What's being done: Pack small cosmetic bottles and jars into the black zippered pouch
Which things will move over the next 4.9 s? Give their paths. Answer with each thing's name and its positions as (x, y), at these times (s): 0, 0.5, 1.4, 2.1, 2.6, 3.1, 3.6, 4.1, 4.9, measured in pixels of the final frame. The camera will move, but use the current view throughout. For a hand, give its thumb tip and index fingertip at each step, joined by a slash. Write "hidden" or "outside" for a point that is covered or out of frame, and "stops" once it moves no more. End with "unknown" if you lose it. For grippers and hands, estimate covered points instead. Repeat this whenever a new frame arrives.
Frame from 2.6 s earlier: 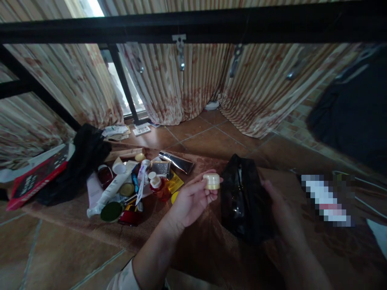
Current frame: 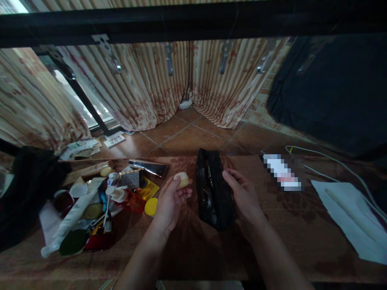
small cream-colored cosmetic jar: (182, 180) (180, 184) (176, 188) (177, 182) (179, 182) (178, 184) stops
left hand: (182, 177)/(185, 176) (176, 180)/(186, 181) (172, 181)/(184, 182) (171, 176)/(182, 180) stops

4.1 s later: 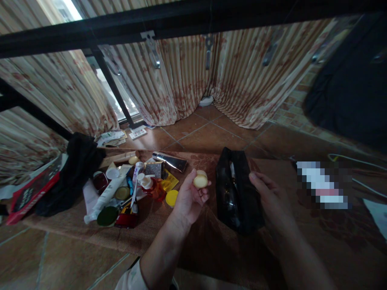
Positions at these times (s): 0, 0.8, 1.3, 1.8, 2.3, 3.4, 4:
left hand: (196, 170)/(204, 175) (196, 170)/(204, 176) (195, 174)/(204, 178) (193, 174)/(205, 178) (202, 180)/(207, 177) (197, 175)/(213, 180) (207, 177)/(210, 185)

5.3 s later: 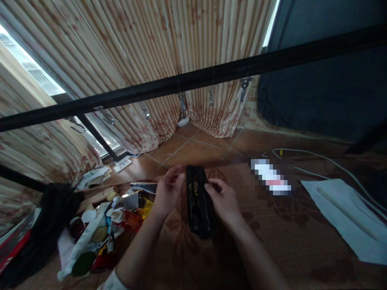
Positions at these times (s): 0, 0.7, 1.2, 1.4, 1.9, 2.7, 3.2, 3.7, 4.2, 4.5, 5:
black zippered pouch: (200, 201) (205, 203) (201, 203) (196, 201) (199, 202) (199, 210) (202, 207) (195, 211) (193, 217) (190, 217) (191, 221)
right hand: (206, 184)/(205, 182) (208, 196)/(200, 200) (206, 185)/(203, 181) (199, 200)/(204, 182) (213, 198)/(212, 181) (204, 201)/(202, 187) (218, 208)/(213, 205) (205, 187)/(204, 184) (203, 199)/(199, 194) (197, 211)/(184, 205) (200, 215)/(187, 205)

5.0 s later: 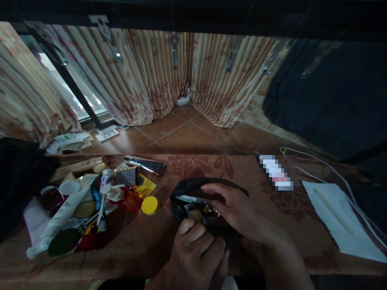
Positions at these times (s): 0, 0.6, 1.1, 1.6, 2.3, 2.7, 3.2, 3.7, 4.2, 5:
left hand: (225, 248)/(226, 247) (222, 252)/(225, 248) (217, 249)/(222, 243) (185, 212)/(194, 205) (181, 209)/(188, 200) (184, 194)/(184, 184) (184, 187)/(184, 178) (185, 196)/(186, 185) (184, 191)/(185, 190) (188, 198)/(188, 187)
right hand: (215, 203)/(200, 190) (208, 207)/(199, 205) (212, 205)/(202, 197) (234, 183)/(229, 177) (227, 196)/(219, 186) (226, 190)/(220, 186) (229, 195)/(225, 181) (231, 192)/(224, 185) (230, 195)/(227, 186) (235, 191)/(229, 187)

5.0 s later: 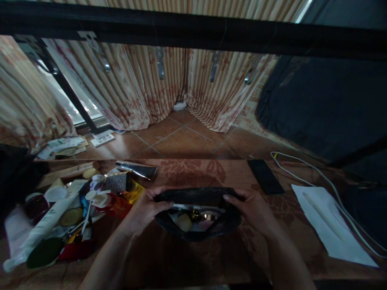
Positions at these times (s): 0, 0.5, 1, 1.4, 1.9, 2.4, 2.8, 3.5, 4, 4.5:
black zippered pouch: (198, 213) (202, 216) (202, 216) (202, 210) (199, 196) (200, 195) (201, 194) (202, 197) (208, 193) (205, 193)
left hand: (176, 203)/(177, 193) (179, 197)/(179, 201) (179, 195)/(181, 194) (178, 194)/(178, 186) (161, 190)/(167, 182) (166, 202)/(173, 190) (165, 198)/(170, 188) (156, 200)/(160, 191) (154, 194)/(156, 184) (154, 185)/(157, 176)
right hand: (223, 196)/(219, 192) (228, 194)/(223, 193) (228, 193)/(224, 193) (227, 190)/(226, 186) (236, 181)/(233, 182) (234, 183)/(230, 189) (234, 183)/(232, 183) (235, 183)/(237, 184) stops

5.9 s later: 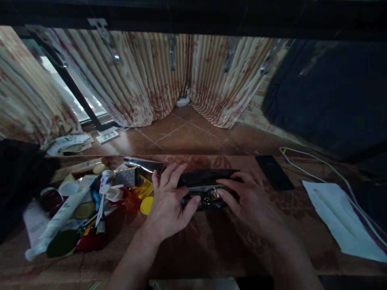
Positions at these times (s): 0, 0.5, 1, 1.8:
left hand: (197, 198)/(191, 200) (192, 195)/(188, 196) (195, 195)/(197, 193) (198, 193)/(203, 195)
right hand: (219, 192)/(216, 184) (225, 195)/(219, 182) (223, 189)/(220, 189) (209, 193)/(205, 195)

